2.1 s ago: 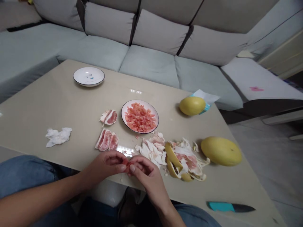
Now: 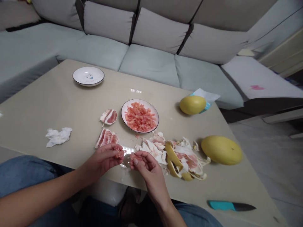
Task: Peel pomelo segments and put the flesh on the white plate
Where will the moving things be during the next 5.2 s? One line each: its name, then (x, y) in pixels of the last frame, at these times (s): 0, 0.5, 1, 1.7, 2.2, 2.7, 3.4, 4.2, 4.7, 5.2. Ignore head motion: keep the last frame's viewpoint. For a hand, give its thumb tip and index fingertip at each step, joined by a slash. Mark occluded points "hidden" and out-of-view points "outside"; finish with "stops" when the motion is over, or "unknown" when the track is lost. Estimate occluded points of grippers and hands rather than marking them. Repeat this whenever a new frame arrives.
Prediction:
piece of pink pomelo flesh: (121, 155) (126, 164) (126, 164) (127, 166) (130, 165) (137, 116) (122, 146) (130, 154) (128, 155) (129, 157)
left hand: (121, 152)/(122, 149) (128, 167)/(125, 162) (127, 167)/(127, 165) (128, 166)/(128, 167) (128, 167)/(127, 166) (136, 117)/(135, 117) (123, 141)/(128, 138) (131, 157)/(133, 150) (128, 151)/(133, 157) (130, 160)/(129, 155)
right hand: (135, 158)/(136, 155) (126, 168)/(127, 158) (128, 165)/(127, 163) (130, 163)/(128, 162) (134, 161)/(130, 162) (142, 118)/(139, 117) (131, 159)/(129, 149) (135, 155)/(129, 156) (132, 160)/(131, 150) (129, 162)/(129, 156)

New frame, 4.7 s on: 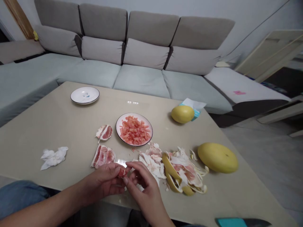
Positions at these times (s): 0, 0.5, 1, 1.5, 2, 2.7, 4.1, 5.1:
piece of pink pomelo flesh: (122, 172) (123, 173) (122, 173) (123, 174) (124, 174) (128, 168) (126, 174) (126, 178)
left hand: (121, 167)/(126, 173) (124, 177)/(122, 171) (124, 179)/(122, 174) (124, 179)/(124, 173) (123, 175)/(122, 171) (122, 171)/(122, 169) (126, 175)/(127, 171) (126, 183)/(126, 178)
right hand: (125, 177)/(124, 166) (123, 179)/(123, 172) (121, 180)/(123, 173) (122, 179)/(124, 173) (123, 178)/(124, 170) (133, 168)/(129, 166) (128, 174)/(125, 173) (129, 181)/(126, 180)

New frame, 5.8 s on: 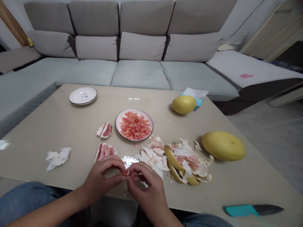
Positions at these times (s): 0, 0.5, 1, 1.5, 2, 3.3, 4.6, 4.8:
piece of pink pomelo flesh: (126, 173) (125, 172) (126, 170) (126, 170) (127, 172) (137, 163) (125, 179) (126, 178)
left hand: (126, 176)/(125, 172) (123, 173)/(125, 169) (123, 171)/(126, 169) (124, 171)/(125, 168) (127, 174)/(126, 171) (125, 125)/(128, 122) (124, 181)/(125, 171) (123, 176)/(127, 172)
right hand: (129, 176)/(126, 174) (124, 174)/(127, 173) (124, 175)/(125, 169) (124, 174)/(125, 171) (123, 175)/(125, 175) (137, 164)/(136, 164) (129, 179)/(126, 181) (130, 179)/(127, 180)

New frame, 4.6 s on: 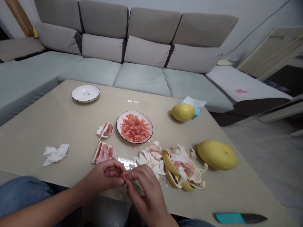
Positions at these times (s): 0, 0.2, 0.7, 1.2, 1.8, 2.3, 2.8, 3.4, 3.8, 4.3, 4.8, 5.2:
piece of pink pomelo flesh: (125, 179) (126, 178) (124, 179) (124, 178) (127, 183) (124, 184) (123, 181) (123, 184) (123, 186) (122, 184) (122, 180) (122, 185)
left hand: (125, 181)/(125, 172) (124, 177)/(127, 172) (124, 181)/(125, 177) (122, 180)/(125, 178) (120, 185)/(130, 188) (124, 174)/(125, 176) (124, 178)/(122, 174) (125, 183)/(124, 177) (124, 184)/(124, 180) (124, 185)/(124, 181) (123, 180)/(126, 177) (126, 186)/(127, 178)
right hand: (129, 180)/(127, 181) (130, 180)/(127, 180) (129, 181)/(125, 182) (128, 179)/(125, 181) (130, 187)/(126, 188) (129, 180)/(125, 181) (128, 183)/(123, 178) (130, 181)/(126, 185) (130, 181)/(127, 185) (133, 180)/(130, 182) (135, 175)/(134, 181) (125, 176)/(129, 184)

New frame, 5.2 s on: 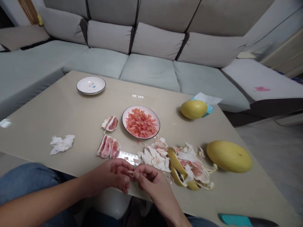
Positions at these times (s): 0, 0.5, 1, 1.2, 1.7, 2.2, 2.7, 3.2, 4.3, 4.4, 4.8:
piece of pink pomelo flesh: (128, 180) (126, 181) (124, 179) (125, 181) (125, 183) (121, 172) (115, 168) (120, 159) (149, 122) (150, 121) (153, 123)
left hand: (132, 181)/(133, 173) (134, 176)/(131, 180) (130, 171)/(130, 172) (132, 173)/(131, 175) (132, 180)/(128, 181) (127, 164)/(131, 166) (121, 151)/(131, 159) (126, 150)/(132, 151) (153, 116)/(153, 118) (155, 117)/(154, 119) (155, 123)/(152, 122)
right hand: (132, 171)/(135, 178) (130, 171)/(133, 179) (134, 175)/(135, 180) (135, 177)/(132, 181) (133, 183)/(131, 185) (149, 167)/(149, 173) (157, 160)/(155, 161) (145, 163)/(140, 161) (151, 126)/(151, 118) (150, 125)/(148, 120) (152, 126)/(149, 123)

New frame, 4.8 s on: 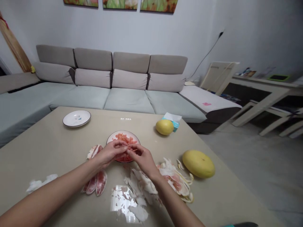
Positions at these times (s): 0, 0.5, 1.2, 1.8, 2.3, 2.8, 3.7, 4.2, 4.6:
left hand: (129, 147)/(128, 146) (131, 148)/(130, 148) (131, 149)/(131, 148) (132, 148)/(131, 147) (131, 148)/(131, 149) (132, 147)/(132, 149) (124, 130)/(124, 129) (123, 133)/(124, 131) (123, 133)/(123, 130)
right hand: (128, 150)/(127, 147) (133, 149)/(130, 150) (134, 148)/(132, 151) (131, 152)/(131, 150) (133, 150)/(131, 148) (131, 151)/(130, 149) (130, 140)/(127, 137) (136, 147)/(131, 146) (141, 170)/(133, 167)

